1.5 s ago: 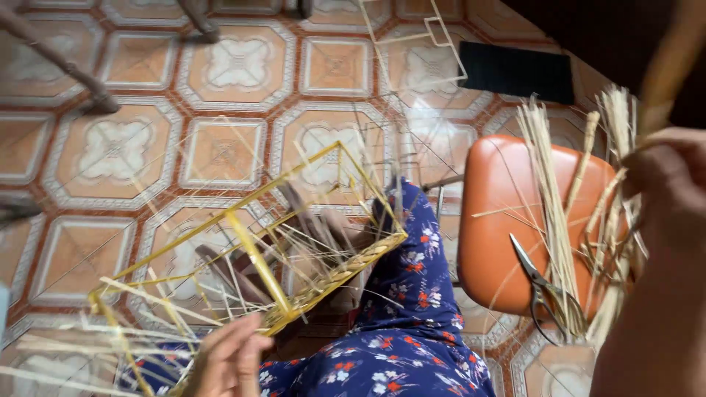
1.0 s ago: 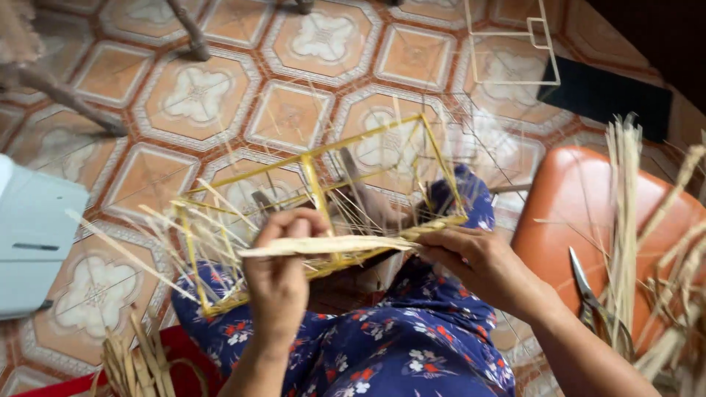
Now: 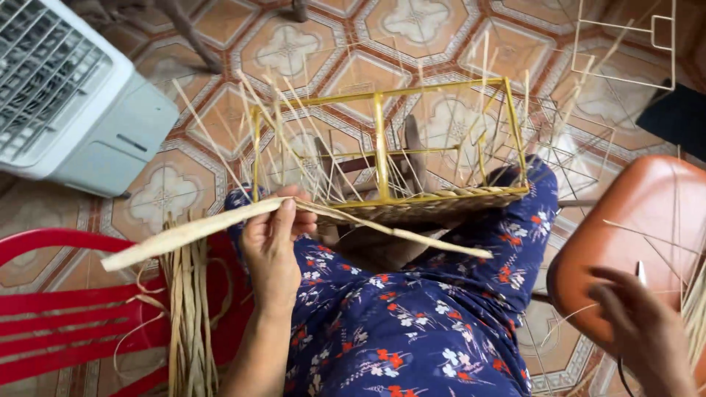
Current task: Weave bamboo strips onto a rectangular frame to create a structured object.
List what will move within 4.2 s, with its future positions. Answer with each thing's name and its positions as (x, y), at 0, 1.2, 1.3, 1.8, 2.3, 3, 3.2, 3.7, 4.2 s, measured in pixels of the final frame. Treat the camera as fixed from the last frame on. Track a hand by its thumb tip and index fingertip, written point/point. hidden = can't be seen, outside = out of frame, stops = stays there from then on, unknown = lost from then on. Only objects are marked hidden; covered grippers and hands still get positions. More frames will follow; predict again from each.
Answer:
long flat dried fibre strip: (289, 203) (264, 189) (265, 187) (252, 186) (331, 197) (326, 199) (322, 198) (322, 195) (368, 217)
left hand: (290, 203)/(296, 189) (269, 192)/(281, 184) (271, 193)/(283, 185) (248, 191)/(261, 181) (335, 203)/(345, 193) (314, 196)/(325, 186) (306, 191)/(315, 181) (301, 189)/(312, 183) (372, 242)/(368, 243)
right hand: (594, 295)/(589, 279) (429, 279)/(423, 293) (423, 284)/(417, 297) (429, 272)/(420, 283) (366, 226)/(364, 241) (378, 254)/(379, 259) (384, 254)/(381, 260) (376, 259)/(377, 264) (380, 247)/(379, 251)

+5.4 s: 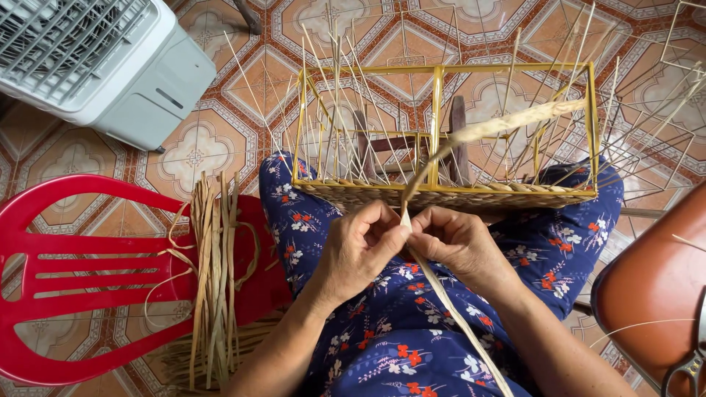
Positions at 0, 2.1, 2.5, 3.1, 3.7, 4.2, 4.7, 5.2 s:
yellow rectangular basket frame, partly woven: (437, 139) (437, 139) (437, 139) (434, 155) (445, 174) (429, 174) (407, 178) (403, 177)
long flat dried fibre strip: (406, 210) (493, 234) (474, 278) (515, 252) (536, 272) (421, 293) (365, 280) (365, 279)
left hand: (405, 228)/(398, 234) (356, 261)/(360, 261) (354, 282)/(356, 282) (283, 209)/(281, 190) (310, 222)/(322, 232) (315, 216)/(287, 194) (318, 261)/(305, 213) (320, 254)/(305, 222)

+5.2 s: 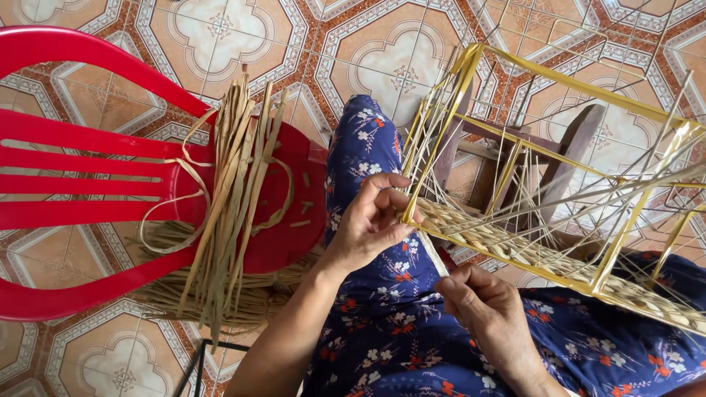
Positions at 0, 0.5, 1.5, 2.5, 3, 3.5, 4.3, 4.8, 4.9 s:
yellow rectangular basket frame, partly woven: (607, 203) (616, 205) (631, 196) (632, 184) (636, 190) (641, 172) (682, 157) (680, 160) (673, 160)
long flat dried fibre strip: (443, 273) (436, 256) (450, 274) outside outside (517, 34) (497, 150) (482, 159) (470, 151)
left hand: (409, 228)/(406, 185) (407, 224)/(399, 189) (374, 199)/(389, 190) (426, 182)/(425, 177) (422, 185)/(417, 181) (425, 189)/(417, 175) (435, 191)/(437, 177) (425, 192)/(430, 174) (427, 188)/(430, 176)
right hand: (450, 282)/(440, 293) (440, 261)/(428, 272) (452, 296)/(458, 257) outside unknown

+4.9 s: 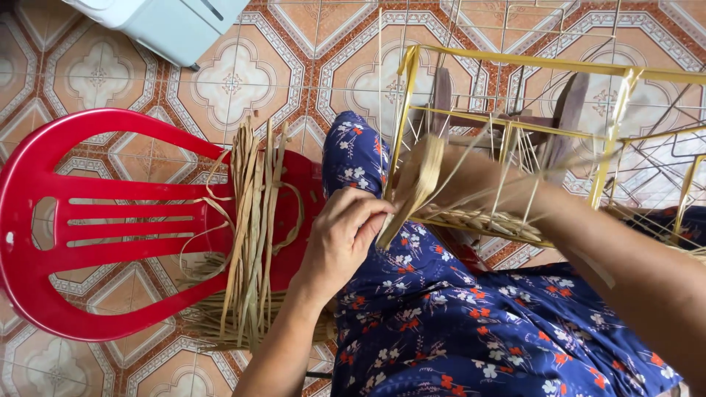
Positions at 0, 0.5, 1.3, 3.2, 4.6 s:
yellow rectangular basket frame, partly woven: (598, 160) (585, 175) (577, 167) (576, 184) (582, 173)
long flat dried fibre strip: (428, 171) (430, 151) (389, 267) (458, 90) (434, 174)
left hand: (388, 218)/(387, 207) (390, 208)/(386, 200) (385, 201)/(380, 189) (401, 223)/(404, 214) (395, 212)/(393, 207)
right hand: (440, 188)/(433, 176) (540, 315)/(517, 282) (419, 371)/(421, 366) (506, 20)/(488, 43) (612, 233)/(588, 209)

